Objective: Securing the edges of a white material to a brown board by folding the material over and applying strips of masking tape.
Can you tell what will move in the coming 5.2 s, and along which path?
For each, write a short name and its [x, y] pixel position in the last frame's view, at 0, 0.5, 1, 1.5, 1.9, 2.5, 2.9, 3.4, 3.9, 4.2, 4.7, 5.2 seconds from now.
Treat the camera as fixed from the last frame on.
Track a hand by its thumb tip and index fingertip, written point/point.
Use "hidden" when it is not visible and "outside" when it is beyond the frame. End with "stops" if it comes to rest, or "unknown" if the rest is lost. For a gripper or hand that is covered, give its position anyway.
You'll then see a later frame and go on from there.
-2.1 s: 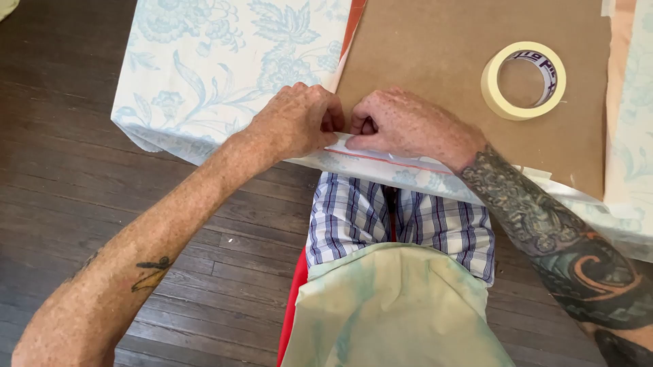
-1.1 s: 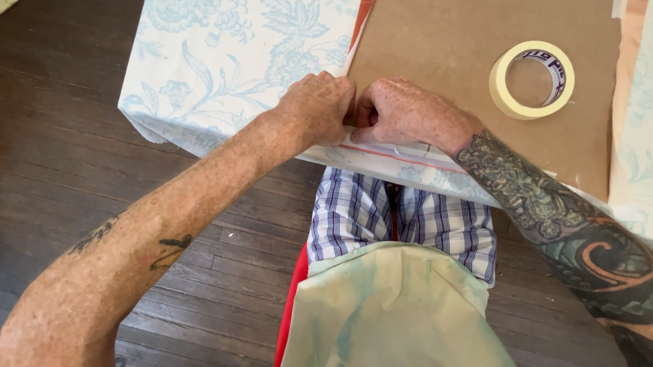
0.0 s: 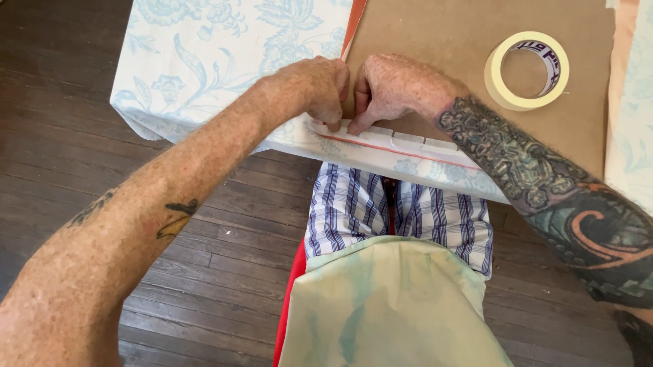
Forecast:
left hand: [332, 134]/[329, 120] [331, 130]/[337, 101] [334, 133]/[330, 118] [336, 135]/[325, 100] [334, 134]/[314, 99] [322, 98]/[326, 88] [366, 184]/[343, 141] [355, 179]/[342, 144] [355, 173]/[342, 131] [347, 170]/[337, 133] [312, 136]/[328, 126] [318, 127]/[311, 128]
right hand: [353, 136]/[364, 125] [351, 135]/[364, 124] [353, 136]/[365, 122] [352, 138]/[370, 111] [356, 132]/[371, 116] [363, 110]/[362, 112] [349, 129]/[375, 131] [335, 135]/[365, 132] [354, 126]/[370, 133] [351, 126]/[363, 130] stops

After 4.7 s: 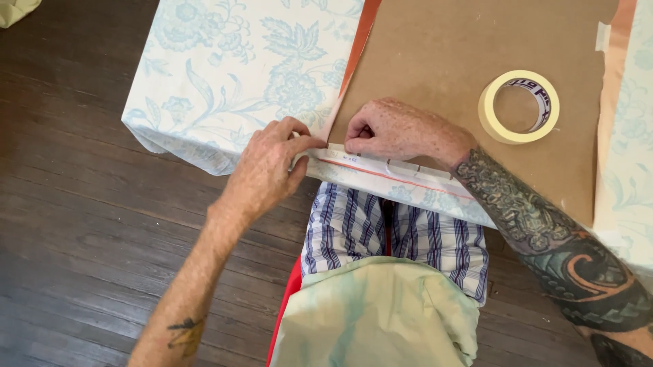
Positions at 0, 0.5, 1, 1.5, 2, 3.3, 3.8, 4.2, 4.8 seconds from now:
masking tape roll: [519, 107] [519, 107] [519, 107] [519, 107] [519, 107] [572, 123] [539, 107] [516, 96] [511, 100]
white material with orange print: [439, 180] [437, 181] [439, 183] [436, 184] [472, 190] [472, 190] [472, 190] [472, 190] [455, 186]
left hand: [304, 160]/[319, 150] [310, 151]/[304, 152] [320, 152]/[310, 152] [343, 168]/[346, 154] [496, 154]/[517, 128] [592, 162]/[594, 158] [593, 119]/[588, 123] [536, 131]/[569, 100] [552, 223]/[570, 212]
right hand: [344, 151]/[353, 155] [344, 150]/[351, 156] [353, 151]/[370, 157] [376, 142]/[385, 150] [614, 194]/[617, 157] [596, 165]/[607, 160] [593, 165]/[599, 163] [644, 240]/outside [632, 255]/outside

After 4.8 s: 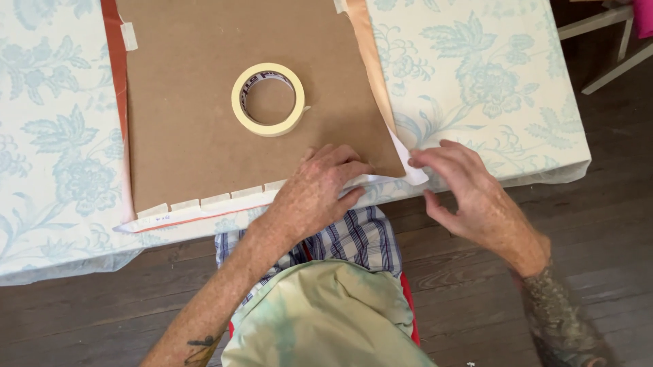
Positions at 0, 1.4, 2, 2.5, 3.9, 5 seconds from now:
white material with orange print: [260, 200] [273, 198] stops
left hand: [360, 190]/[370, 173] [418, 237]/[416, 183] [422, 231]/[422, 174] [425, 226]/[421, 175] [430, 230]/[420, 175] [431, 230]/[418, 174]
right hand: [425, 191]/[410, 152] [411, 167]/[408, 123] [421, 148]/[425, 125] [370, 168]/[369, 166] [358, 177]/[359, 173] [379, 170]/[365, 154]

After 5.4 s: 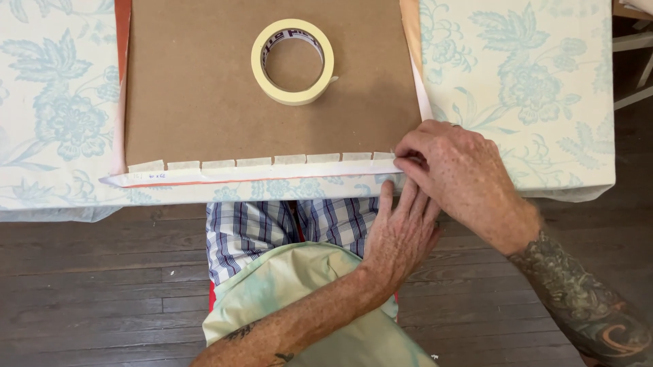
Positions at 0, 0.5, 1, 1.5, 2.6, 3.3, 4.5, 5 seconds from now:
white material with orange print: [278, 170] [280, 170] [280, 169] [278, 169] [276, 170] [268, 171] [192, 174] [311, 170]
left hand: [438, 226]/[440, 177] [438, 230]/[441, 179] [441, 229]/[441, 180] [442, 230]/[443, 181] [446, 229]/[445, 179] [371, 162]/[376, 151] [378, 156]/[371, 153] [374, 154]/[372, 148]
right hand: [397, 163]/[404, 156] [398, 157]/[403, 157] [397, 164]/[397, 152] [392, 165]/[397, 162] [379, 165]/[394, 158] [390, 166]/[397, 165] [397, 164]/[407, 162] [395, 163]/[403, 160]

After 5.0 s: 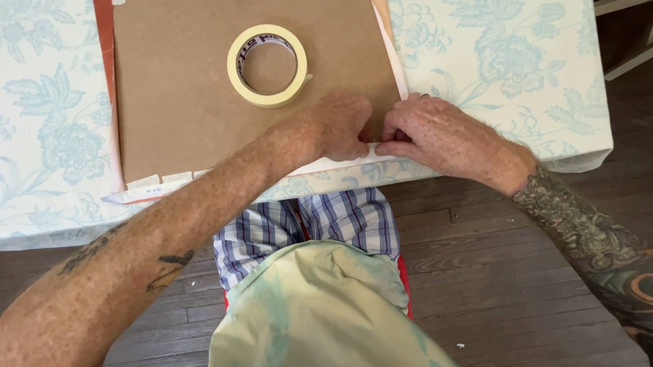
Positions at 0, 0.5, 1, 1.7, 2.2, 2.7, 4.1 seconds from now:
white material with orange print: [306, 168] [314, 166] [311, 168] [289, 170] [267, 172] stops
left hand: [363, 145]/[361, 139] [361, 148]/[361, 132] [365, 155]/[367, 137] [365, 160]/[348, 141] [364, 151]/[353, 134] [285, 128]/[284, 91] [271, 131]/[268, 98]
right hand: [381, 151]/[391, 147] [378, 151]/[389, 146] [375, 156]/[385, 145] [385, 155]/[403, 147] [386, 156]/[398, 139] [374, 118]/[366, 103] [394, 142]/[409, 148]

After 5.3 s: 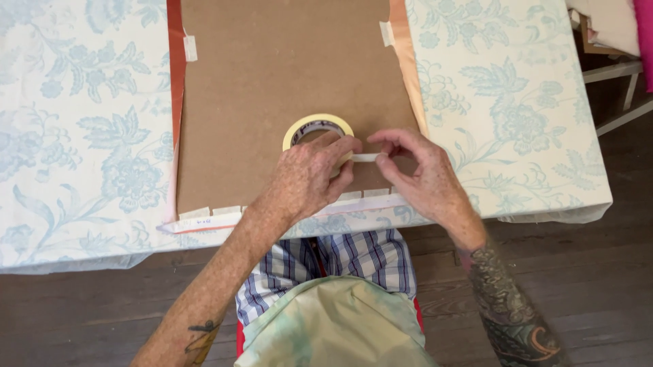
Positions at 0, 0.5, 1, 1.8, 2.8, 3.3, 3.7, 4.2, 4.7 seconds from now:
masking tape roll: [318, 137] [303, 126] [290, 116] [296, 127] stops
white material with orange print: [329, 209] [329, 209] [329, 209] [300, 214] [310, 211] [307, 212] stops
masking tape strip: [365, 157] [380, 148] hidden hidden hidden [434, 182] [427, 196] stops
left hand: [351, 163]/[358, 154] [350, 150]/[353, 147] [329, 139]/[329, 113] [444, 166]/[446, 168] [446, 242]/[445, 197] [424, 241]/[445, 199] [419, 246]/[446, 202] stops
right hand: [376, 161]/[372, 141] [363, 146]/[364, 142] [462, 182]/[473, 156] [459, 201]/[463, 179] [462, 198]/[465, 172] [441, 187]/[436, 162] [433, 195]/[444, 185] stops

